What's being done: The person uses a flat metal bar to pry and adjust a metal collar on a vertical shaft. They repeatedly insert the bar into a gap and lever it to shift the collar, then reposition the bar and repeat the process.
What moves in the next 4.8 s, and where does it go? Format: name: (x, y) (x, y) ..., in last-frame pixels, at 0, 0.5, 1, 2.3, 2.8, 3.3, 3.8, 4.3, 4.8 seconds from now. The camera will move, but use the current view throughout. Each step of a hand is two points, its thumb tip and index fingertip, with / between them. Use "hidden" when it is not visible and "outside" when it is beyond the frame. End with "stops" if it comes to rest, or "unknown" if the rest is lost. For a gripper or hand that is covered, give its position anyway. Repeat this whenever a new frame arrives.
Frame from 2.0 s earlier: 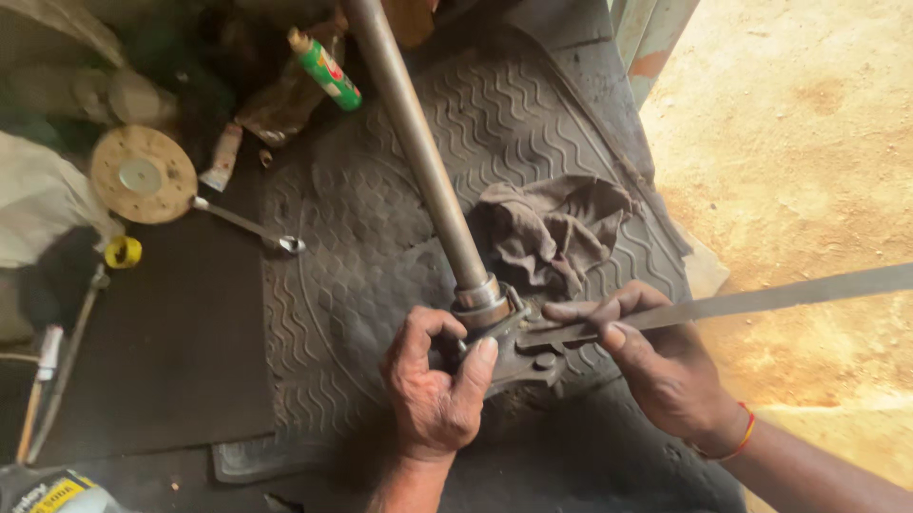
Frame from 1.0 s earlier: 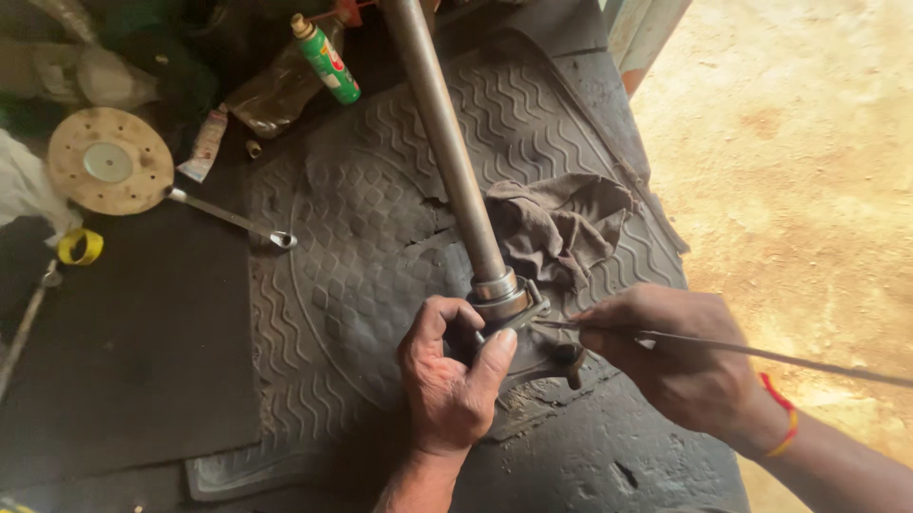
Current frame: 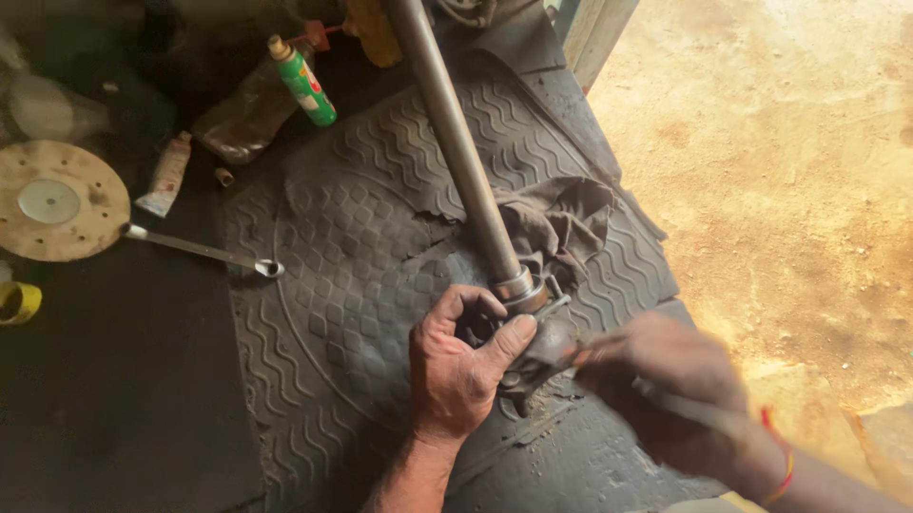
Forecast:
long flat metal blade: (692, 410) (746, 316) (747, 283) (748, 317) (753, 301) (752, 269) (748, 247) (759, 290) (766, 311)
right hand: (585, 382)/(591, 370) (600, 351)/(600, 334) (604, 313)/(602, 308) (624, 316)/(617, 304) (634, 317)/(619, 311) (634, 310)/(618, 306) (641, 300)/(623, 301) (662, 322)/(641, 316) (658, 338)/(638, 330)

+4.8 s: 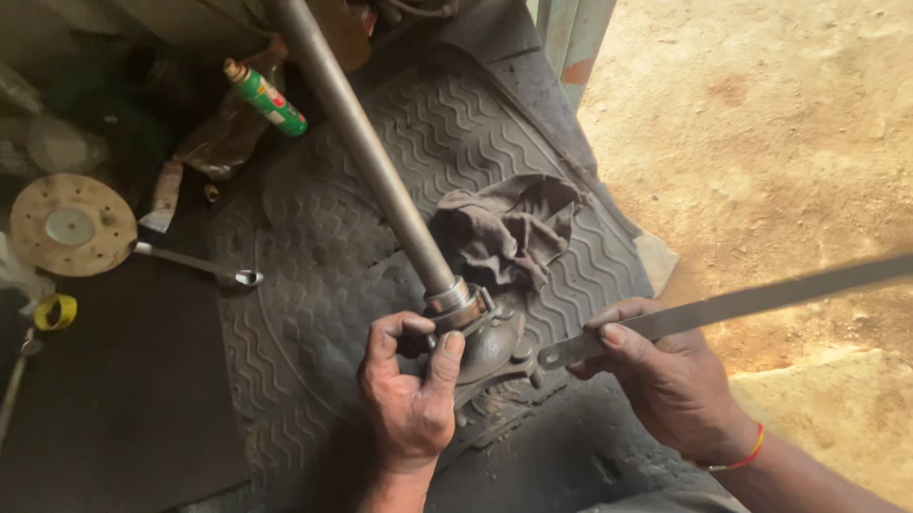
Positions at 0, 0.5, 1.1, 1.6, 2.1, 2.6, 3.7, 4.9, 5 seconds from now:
steel axle shaft with bearing collar and hub: (405, 217) (399, 215) (385, 232) (390, 228) (383, 220) (382, 224) (392, 227) (388, 224) (398, 227)
long flat metal blade: (728, 308) (726, 321) (666, 463) (682, 439) (676, 447) (665, 426) (683, 411) (661, 434) (672, 459)
right hand: (607, 340)/(591, 331) (617, 340)/(602, 324) (543, 407)/(537, 388) (553, 396)/(548, 372) (541, 397)/(537, 371) (539, 395)/(527, 373) (545, 386)/(538, 366) (558, 404)/(553, 379) (562, 410)/(561, 382)

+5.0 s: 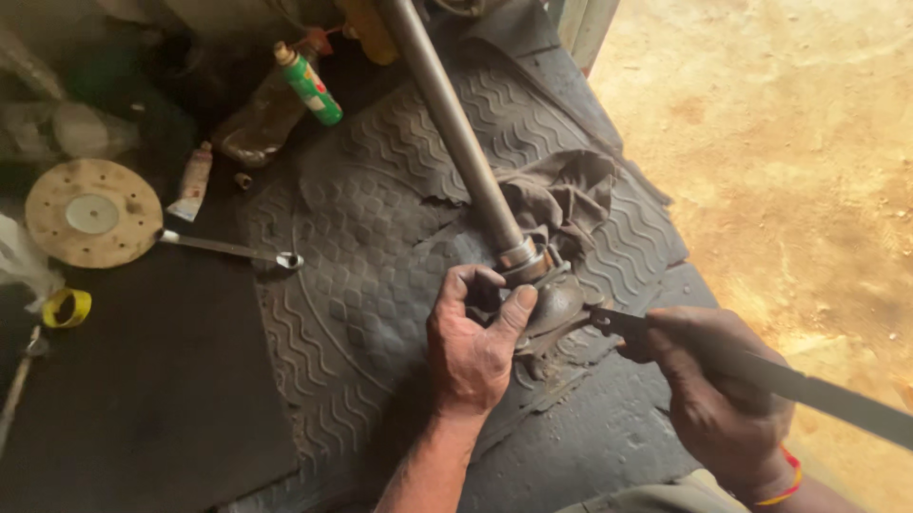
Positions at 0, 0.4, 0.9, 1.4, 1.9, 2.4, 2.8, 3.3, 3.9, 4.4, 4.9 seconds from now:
long flat metal blade: (756, 370) (746, 383) (754, 314) (715, 263) (696, 284) (713, 326) (723, 352) (740, 290) (735, 271) (732, 262) (724, 249)
right hand: (640, 347)/(637, 321) (626, 341)/(619, 318) (632, 328)/(621, 304) (635, 320)/(618, 303) (599, 351)/(576, 333) (609, 355)/(595, 336) (601, 359)/(593, 336) (733, 308)/(639, 288) (652, 307)/(630, 299) (674, 281)/(659, 283) (649, 304)/(627, 292)

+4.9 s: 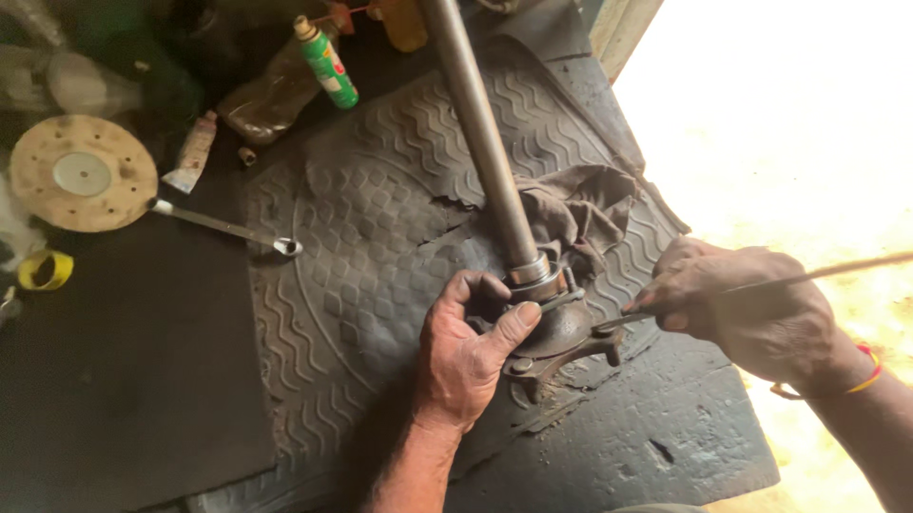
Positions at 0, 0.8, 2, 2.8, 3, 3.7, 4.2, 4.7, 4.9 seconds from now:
steel axle shaft with bearing collar and hub: (502, 200) (507, 200) (502, 200) (511, 183) (516, 182) (511, 180) (505, 181) (500, 192) (497, 189)
long flat metal blade: (756, 286) (679, 353) (713, 362) (753, 302) (691, 347) (664, 365) stops
grey-brown rag: (579, 212) (579, 212) (579, 212) (579, 212) (579, 212) (591, 207) (736, 181) (611, 296) (601, 291)
left hand: (537, 308)/(512, 300) (540, 311)/(517, 304) (538, 312)/(512, 305) (532, 323)/(508, 289) (512, 337)/(481, 297) (533, 337)/(500, 300) (536, 311)/(518, 300) (517, 314)/(511, 303) (510, 317)/(503, 302)
right hand: (670, 333)/(650, 318) (586, 374)/(573, 346) (600, 349)/(595, 329) (690, 330)/(675, 338) (641, 368)/(630, 393) (636, 256)/(632, 232) (812, 206)/(790, 193) (564, 415)/(535, 358) (569, 391)/(547, 333)

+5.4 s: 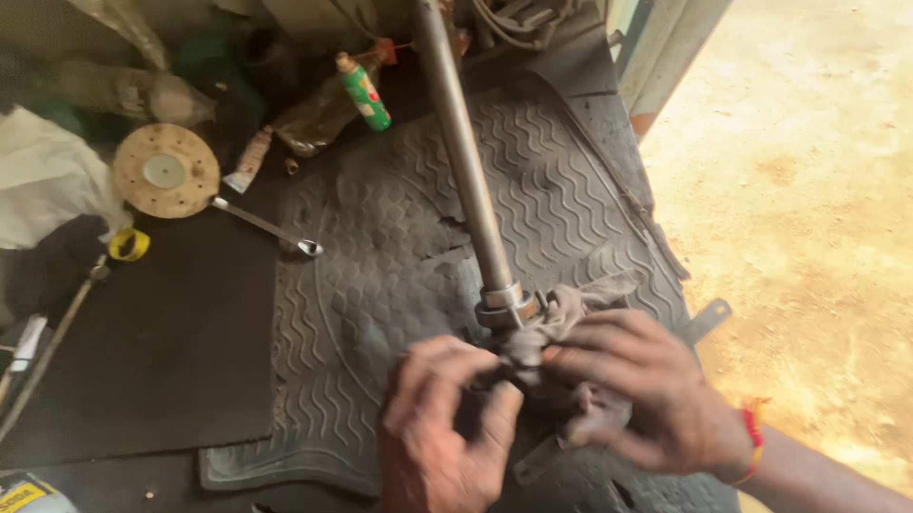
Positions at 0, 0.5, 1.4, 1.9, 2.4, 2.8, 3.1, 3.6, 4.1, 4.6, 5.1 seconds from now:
grey-brown rag: (564, 321) (579, 332) (543, 332) (541, 332) (538, 325) (557, 328) (556, 322) (546, 320) (559, 325) (561, 310) (559, 328)
left hand: (506, 384)/(482, 354) (456, 383)/(452, 350) (464, 393)/(484, 339) (597, 481)/(509, 358) (555, 417)/(496, 356) (449, 387)/(473, 338) (481, 413)/(487, 332) (645, 491)/(560, 343) (621, 488)/(552, 346) (655, 450)/(590, 323) (609, 460)/(527, 350)
right hand: (562, 441)/(548, 357) (482, 463)/(450, 387) (488, 481)/(459, 369) (577, 415)/(567, 334) (569, 399)/(546, 345) (474, 498)/(455, 363) (500, 480)/(490, 352) (586, 367)/(555, 334) (624, 384)/(619, 331) (611, 403)/(617, 330) (612, 406)/(616, 336)

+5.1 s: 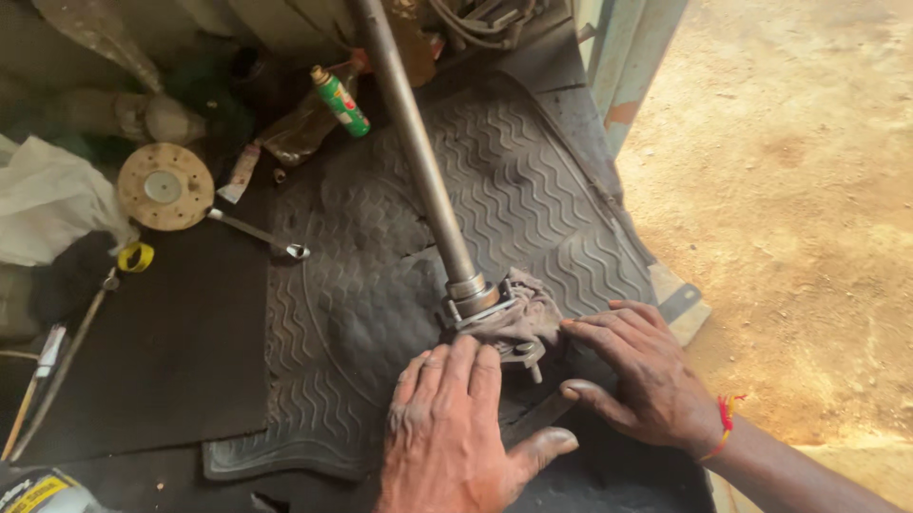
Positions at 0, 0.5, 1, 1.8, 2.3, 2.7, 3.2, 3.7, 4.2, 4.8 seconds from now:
steel axle shaft with bearing collar and hub: (444, 225) (435, 217) (434, 219) (427, 223) (427, 223) (427, 223) (429, 226) (435, 228) (422, 216) (427, 214)
grey-brown rag: (519, 319) (506, 315) (497, 322) (329, 333) (253, 425) (513, 378) (695, 259) (530, 311) (561, 291) (527, 380)
left hand: (557, 443)/(479, 342) (503, 423)/(439, 353) (490, 429)/(458, 325) (276, 343)/(273, 344) (314, 358)/(323, 353) (533, 395)/(530, 372) (475, 354)/(447, 318) (464, 337)/(439, 336) (423, 301)/(393, 274) (395, 130)/(439, 159)
right hand: (567, 392)/(568, 324) (551, 373)/(558, 322) (546, 374)/(555, 323) (567, 362)/(572, 328) (573, 367)/(571, 330) (580, 411)/(554, 369) (689, 300)/(656, 288) (538, 383)/(519, 344) (592, 271)/(577, 290) (505, 414)/(499, 405)

